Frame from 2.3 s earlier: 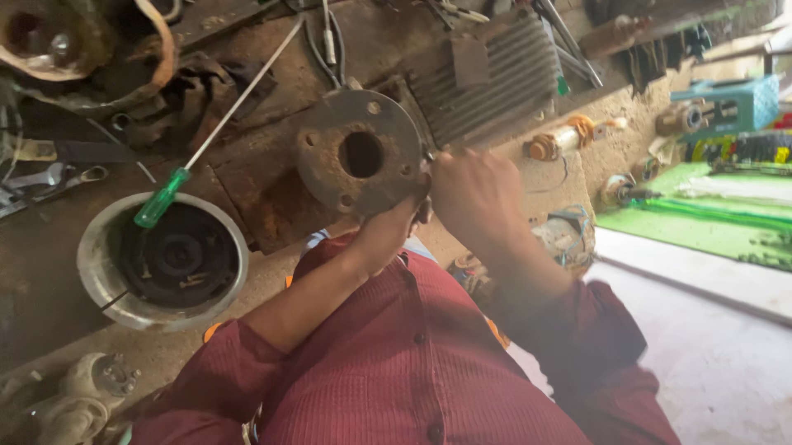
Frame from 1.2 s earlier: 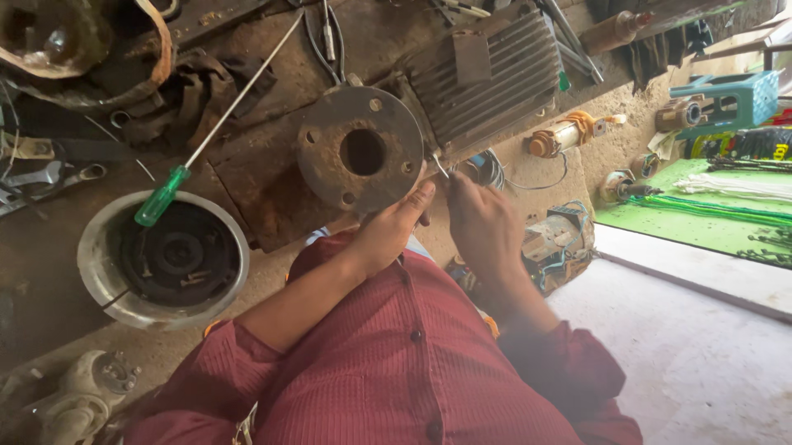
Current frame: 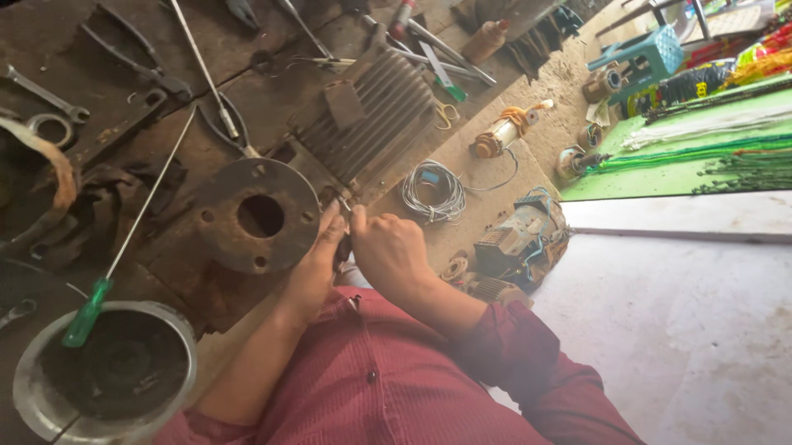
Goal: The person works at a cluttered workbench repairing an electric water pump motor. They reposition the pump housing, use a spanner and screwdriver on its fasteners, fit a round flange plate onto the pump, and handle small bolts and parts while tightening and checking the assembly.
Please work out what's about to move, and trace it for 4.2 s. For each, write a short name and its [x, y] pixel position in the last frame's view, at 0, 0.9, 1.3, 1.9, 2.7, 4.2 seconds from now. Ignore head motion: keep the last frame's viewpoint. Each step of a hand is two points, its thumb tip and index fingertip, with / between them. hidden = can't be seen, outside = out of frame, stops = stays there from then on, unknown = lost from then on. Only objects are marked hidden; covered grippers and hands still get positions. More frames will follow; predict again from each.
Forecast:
electric water pump with finned motor: [316, 158] [310, 162] [307, 165] [307, 165] [312, 163] [325, 133]
steel spanner: [349, 209] [350, 219] [330, 202] [342, 223] [354, 244] [422, 31]
left hand: [334, 219]/[342, 200] [330, 232]/[336, 207] [330, 232]/[333, 203] [330, 231]/[346, 248] [337, 235]/[339, 206] [234, 152]/[222, 157]
right hand: [361, 232]/[366, 224] [356, 232]/[352, 213] [343, 220]/[348, 213] [345, 218]/[349, 214] [330, 218]/[333, 195] [414, 47]/[394, 47]

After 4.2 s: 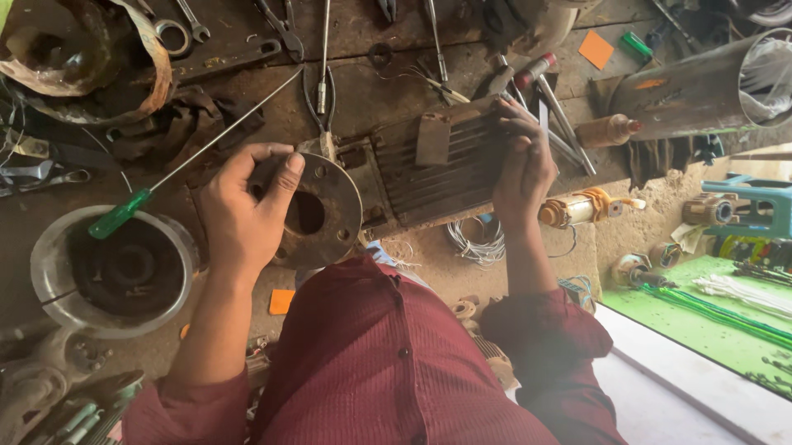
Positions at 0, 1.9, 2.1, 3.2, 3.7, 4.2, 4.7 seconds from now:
electric water pump with finned motor: [394, 176] [379, 112] [386, 140] [371, 220] [381, 240] [386, 230] [378, 222]
steel spanner: [542, 121] [467, 51] [476, 125] [454, 244] [429, 188] [414, 210] [408, 198]
right hand: [525, 133]/[507, 120] [470, 68]/[477, 40] [480, 129]/[498, 96] [453, 229]/[446, 212] [456, 189]/[442, 177] [428, 211]/[427, 204] [424, 203]/[420, 194]

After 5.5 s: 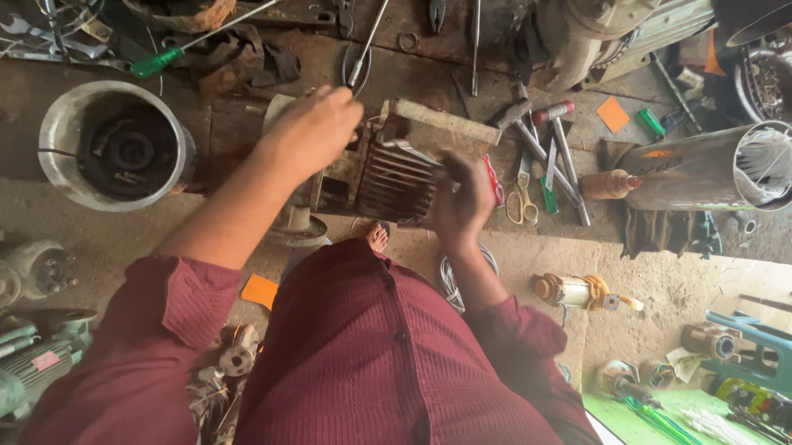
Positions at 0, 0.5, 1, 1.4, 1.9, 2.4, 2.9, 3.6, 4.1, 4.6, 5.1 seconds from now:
electric water pump with finned motor: [371, 167] [378, 169] [375, 170] [360, 164] [339, 155] [328, 148] [327, 142] [335, 145] [333, 136] [329, 150] [331, 150]
steel spanner: [427, 161] [433, 197] [520, 204] [424, 131] [368, 84] [358, 116] [373, 88] [367, 85] [362, 128] [364, 95] [362, 90]
left hand: [352, 134]/[350, 123] [359, 139]/[355, 128] [355, 140]/[348, 124] [350, 132]/[346, 123] [326, 133]/[326, 112] [318, 132]/[320, 113] [318, 118]/[319, 91] [325, 127]/[327, 107] [320, 113]/[321, 106] [321, 130]/[321, 109] [322, 134]/[322, 119]
right hand: [440, 166]/[447, 150] [447, 197]/[437, 189] [520, 210]/[524, 203] [441, 123]/[440, 114] [371, 55]/[378, 59] [345, 114]/[349, 87] [381, 74]/[393, 53] [370, 65]/[368, 68] [358, 139]/[356, 130] [371, 82]/[365, 74] [378, 90]/[363, 80]

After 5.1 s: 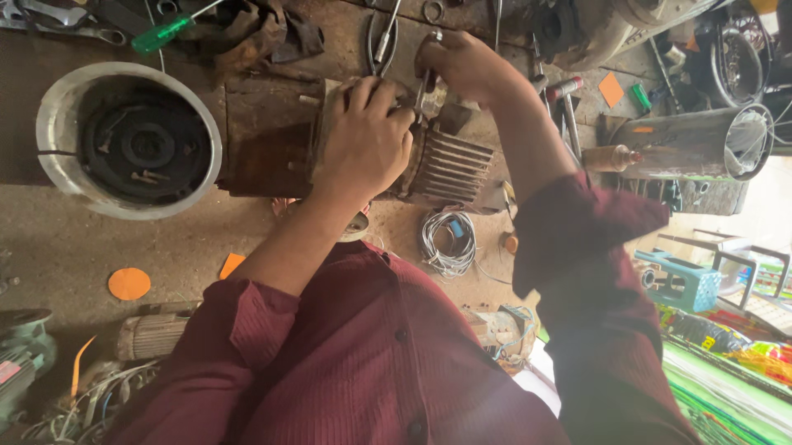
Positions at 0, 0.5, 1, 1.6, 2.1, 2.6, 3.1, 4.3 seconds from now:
steel spanner: [426, 79] [431, 168] [439, 79] [438, 96] [446, 112] [455, 92] [427, 78] [459, 82]
left hand: [408, 135]/[407, 118] [409, 123]/[409, 110] [409, 127]/[413, 107] [409, 127]/[410, 106] [410, 127]/[410, 111] [409, 128]/[413, 100] stops
right hand: [444, 80]/[426, 68] [435, 182]/[435, 170] [447, 56]/[445, 62] [436, 84]/[436, 78] [426, 109]/[432, 108] [465, 79]/[464, 81] [456, 81]/[422, 64] [474, 55]/[467, 73]

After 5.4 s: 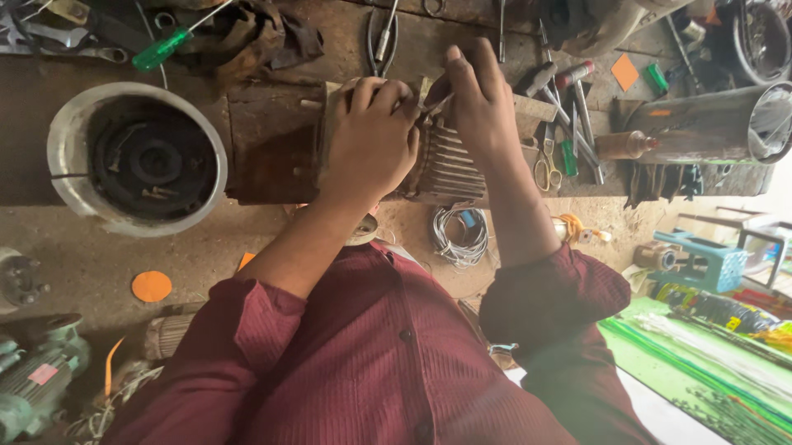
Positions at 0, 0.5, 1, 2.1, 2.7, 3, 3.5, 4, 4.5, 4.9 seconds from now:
electric water pump with finned motor: [423, 153] [424, 146] [418, 150] [422, 149] [421, 150] [421, 146] [424, 133] [422, 150] stops
steel spanner: [443, 101] [436, 99] [428, 97] [447, 101] [429, 83] [433, 73] [428, 129] [442, 95] [429, 78] [432, 83]
left hand: [413, 128]/[415, 105] [414, 127]/[417, 108] [412, 125]/[410, 106] [412, 125]/[416, 98] [413, 126]/[413, 113] [413, 126]/[412, 117] [414, 109]/[413, 105] [412, 126]/[416, 104] [414, 125]/[412, 116] [412, 110]/[408, 105]
right hand: [453, 60]/[448, 70] [489, 118]/[468, 119] [445, 25]/[446, 44] [486, 73]/[480, 77] [430, 28]/[429, 34] [419, 36]/[419, 55] [433, 142]/[435, 131] [464, 44]/[459, 41] [425, 48]/[425, 49] [441, 88]/[434, 96]

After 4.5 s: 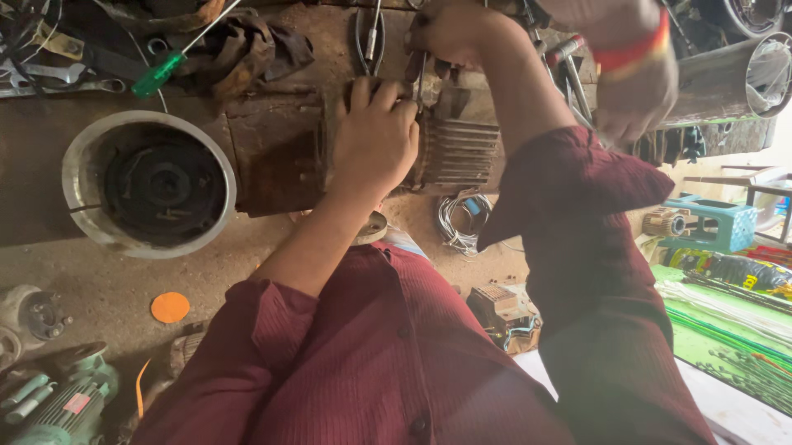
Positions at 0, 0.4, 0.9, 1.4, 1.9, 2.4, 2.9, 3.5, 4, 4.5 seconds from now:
steel spanner: [422, 72] [425, 77] [430, 84] [435, 92] [429, 78] [431, 97] [433, 114] [449, 101] [437, 94] [431, 106]
right hand: [415, 42]/[415, 44] [436, 80]/[430, 89] [516, 75]/[493, 87] [431, 18]/[425, 42] [404, 20]/[414, 26] [424, 38]/[423, 47] [450, 90]/[443, 94] [486, 62]/[472, 66] [451, 31]/[446, 48] [444, 96]/[440, 99]

